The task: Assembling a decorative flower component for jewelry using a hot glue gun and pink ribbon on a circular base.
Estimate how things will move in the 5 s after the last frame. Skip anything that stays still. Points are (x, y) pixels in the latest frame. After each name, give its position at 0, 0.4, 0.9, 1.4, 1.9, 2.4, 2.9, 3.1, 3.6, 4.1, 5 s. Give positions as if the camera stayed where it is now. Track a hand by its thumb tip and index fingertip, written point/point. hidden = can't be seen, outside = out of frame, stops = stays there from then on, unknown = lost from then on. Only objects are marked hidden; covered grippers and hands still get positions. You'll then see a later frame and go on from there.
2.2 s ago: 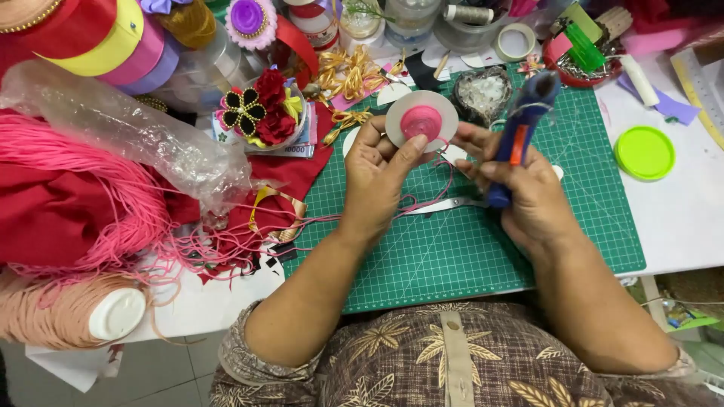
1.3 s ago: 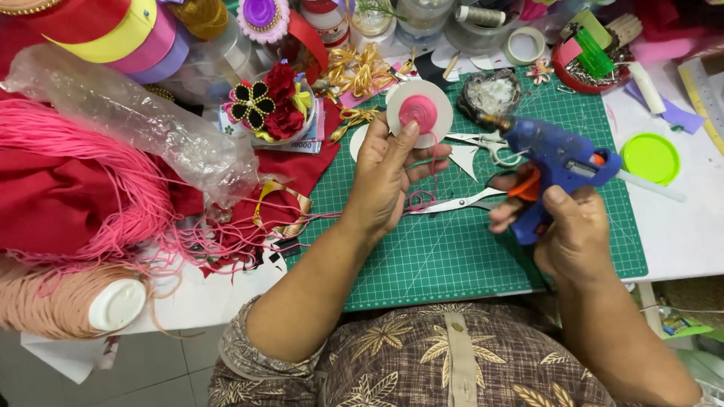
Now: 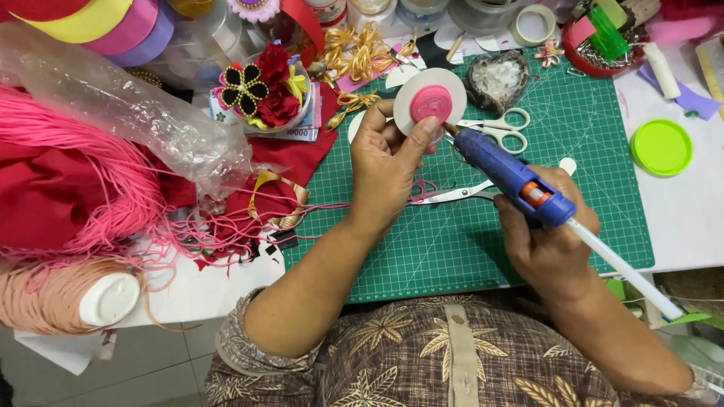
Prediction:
white disc with pink coiled center: (430, 103) (431, 104) (431, 104) (434, 106) (438, 109) (443, 113) (448, 116) (449, 117) (446, 119) (442, 113) (417, 96)
blue hot glue gun: (515, 180) (518, 178) (514, 180) (524, 175) (533, 169) (540, 166) (539, 166) (536, 168) (527, 173) (592, 125) (563, 85)
left hand: (433, 122)/(418, 110) (433, 123)/(419, 112) (434, 124)/(420, 112) (434, 126)/(420, 111) (438, 128)/(424, 115) (444, 133)/(432, 121) (449, 136)/(438, 124) (450, 135)/(440, 127) (447, 135)/(440, 126) (441, 130)/(431, 119) (419, 114)/(405, 94)
right hand: (506, 194)/(523, 177) (507, 190)/(525, 176) (504, 194)/(526, 180) (514, 189)/(531, 173) (518, 185)/(546, 168) (525, 181)/(546, 166) (524, 180)/(547, 164) (520, 183)/(546, 164) (512, 189)/(537, 171) (571, 144)/(599, 124) (629, 145)/(715, 110)

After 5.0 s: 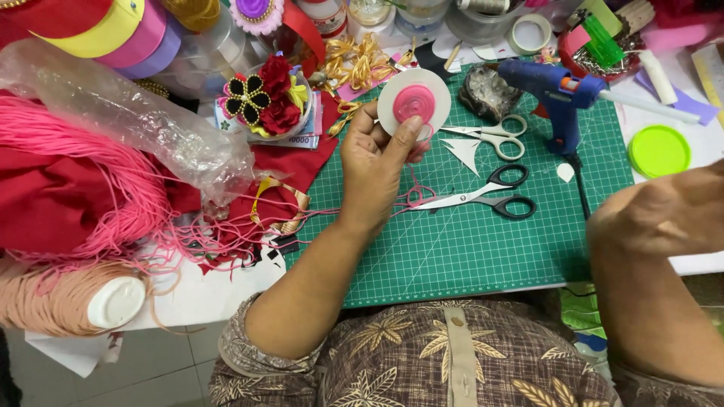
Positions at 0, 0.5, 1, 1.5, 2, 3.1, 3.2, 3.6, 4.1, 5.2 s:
white disc with pink coiled center: (414, 104) (402, 100) (399, 99) (410, 107) (418, 116) (418, 119) (420, 119) (427, 117) (426, 121) (434, 125)
thin pink cord strand: (415, 194) (411, 194) (442, 187) (442, 184) (442, 185) (432, 195) (431, 195) (430, 193) (430, 193) (429, 187)
left hand: (416, 122)/(402, 102) (406, 114)/(389, 104) (402, 109)/(385, 95) (410, 116)/(397, 93) (418, 126)/(405, 89) (415, 124)/(392, 94) (413, 125)/(397, 96) (413, 132)/(406, 86) (420, 143)/(409, 90) (425, 143)/(421, 86)
right hand: (619, 150)/(698, 116) (405, 172)/(410, 143) (448, 132)/(454, 122) (458, 126)/(463, 118) (458, 125)/(464, 116) (458, 142)/(434, 141) (460, 141)/(432, 140) (456, 143)/(435, 140) (450, 151)/(431, 146) (471, 142)/(449, 143)

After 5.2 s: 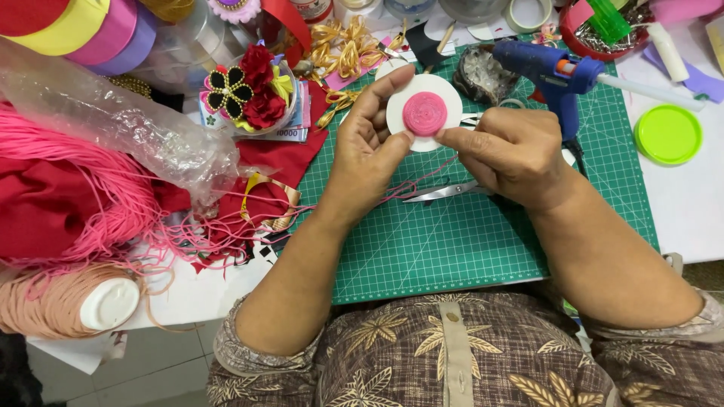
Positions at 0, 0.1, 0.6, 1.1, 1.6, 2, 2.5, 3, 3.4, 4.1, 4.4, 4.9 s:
white disc with pink coiled center: (424, 113) (425, 113) (428, 124) (434, 116) (435, 115) (452, 118) (460, 114) (441, 109) (436, 111) (429, 111) stops
thin pink cord strand: (421, 179) (421, 178) (412, 185) (413, 184) (414, 184) (414, 186) (412, 185) stops
left hand: (415, 133)/(409, 72) (415, 134)/(411, 73) (412, 139)/(415, 70) (418, 136)/(418, 76) (419, 141)/(420, 72) (330, 103)/(332, 92) (337, 90)/(365, 81) (425, 137)/(395, 77) (423, 137)/(388, 77) (418, 134)/(383, 66) (414, 136)/(384, 66) (415, 140)/(383, 63)
right hand: (465, 130)/(440, 132) (465, 131)/(441, 133) (457, 150)/(436, 147) (447, 155)/(438, 147) (449, 155)/(437, 145) (462, 147)/(456, 142) (472, 140)/(463, 138) (453, 148)/(441, 138) (444, 148)/(430, 141) (456, 148)/(442, 139) (455, 143)/(443, 142) (453, 138)/(443, 141)

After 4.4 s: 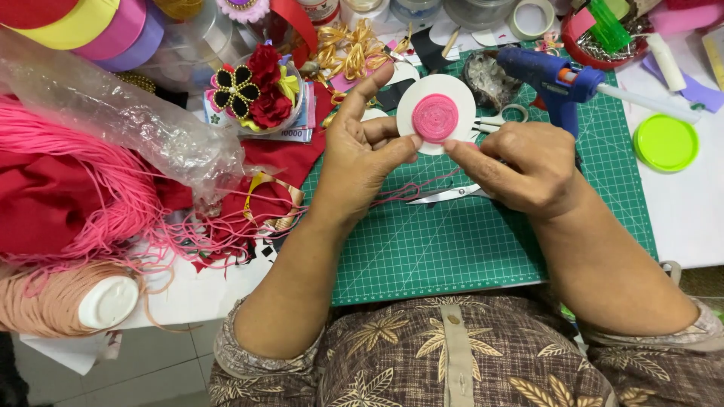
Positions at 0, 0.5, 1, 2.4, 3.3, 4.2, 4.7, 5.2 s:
white disc with pink coiled center: (436, 115) (434, 119) (436, 130) (427, 132) (441, 110) (451, 97) (446, 100) (442, 103)
left hand: (420, 139)/(391, 69) (421, 142)/(391, 65) (419, 151)/(408, 80) (418, 155)/(389, 63) (428, 138)/(380, 52) (388, 105)/(390, 89) (419, 126)/(386, 76) (418, 127)/(375, 71)
right hand: (461, 146)/(450, 144) (459, 142)/(450, 144) (460, 156)/(452, 152) (455, 157)/(441, 154) (458, 128)/(473, 150) (465, 120)/(462, 132) (458, 125)/(466, 143) (455, 128)/(463, 146)

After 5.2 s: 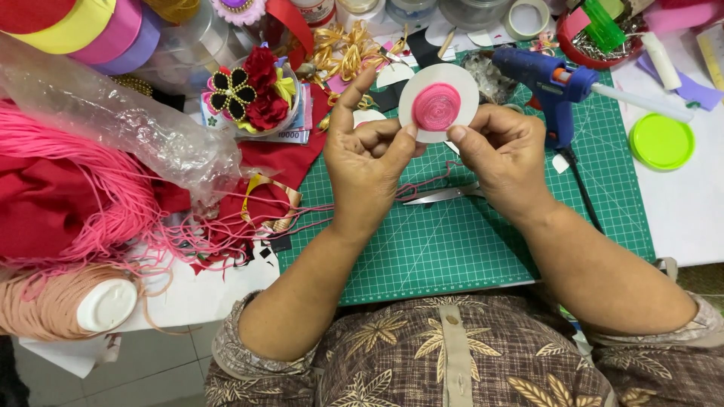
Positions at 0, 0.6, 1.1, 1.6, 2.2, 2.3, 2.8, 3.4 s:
left hand: (414, 128)/(370, 72) (428, 133)/(380, 73) (424, 133)/(365, 63) (429, 138)/(380, 63) (434, 141)/(387, 76) (440, 143)/(389, 72) (343, 95)/(345, 86) (358, 93)/(366, 93)
right hand: (451, 128)/(459, 146) (446, 127)/(463, 149) (447, 129)/(460, 137) (450, 129)/(474, 148) (444, 131)/(468, 152) (447, 129)/(470, 150) (461, 121)/(471, 135) (459, 121)/(464, 131)

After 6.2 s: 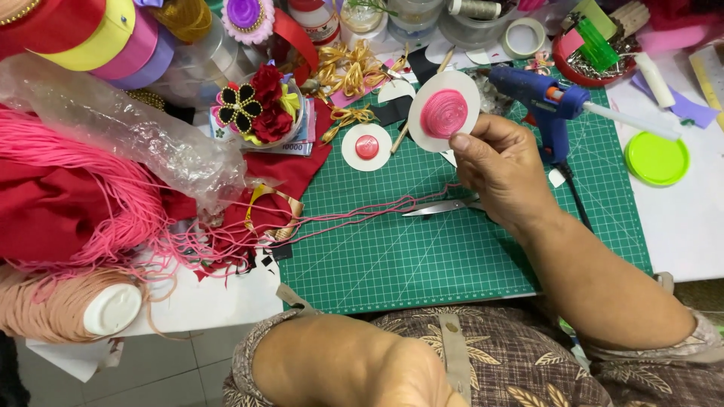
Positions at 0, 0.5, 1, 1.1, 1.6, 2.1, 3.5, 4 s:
white disc with pink coiled center: (443, 112) (445, 111) (446, 111) (447, 110) (441, 111) (427, 119) (399, 96) (412, 102)
blue hot glue gun: (542, 99) (542, 99) (542, 99) (542, 99) (542, 99) (542, 99) (542, 99) (571, 89)
left hand: (389, 393)/(396, 391) (422, 388)/(429, 386) outside outside (412, 132)/(387, 81) (419, 147)/(391, 85) (401, 128)/(392, 106) (406, 132)/(403, 113)
right hand: (454, 138)/(449, 140) (454, 140)/(452, 140) (455, 139)/(453, 140) (456, 139)/(453, 140) (453, 136)/(457, 145) (439, 140)/(443, 149) (555, 169)/(588, 138) (550, 115)/(541, 114)

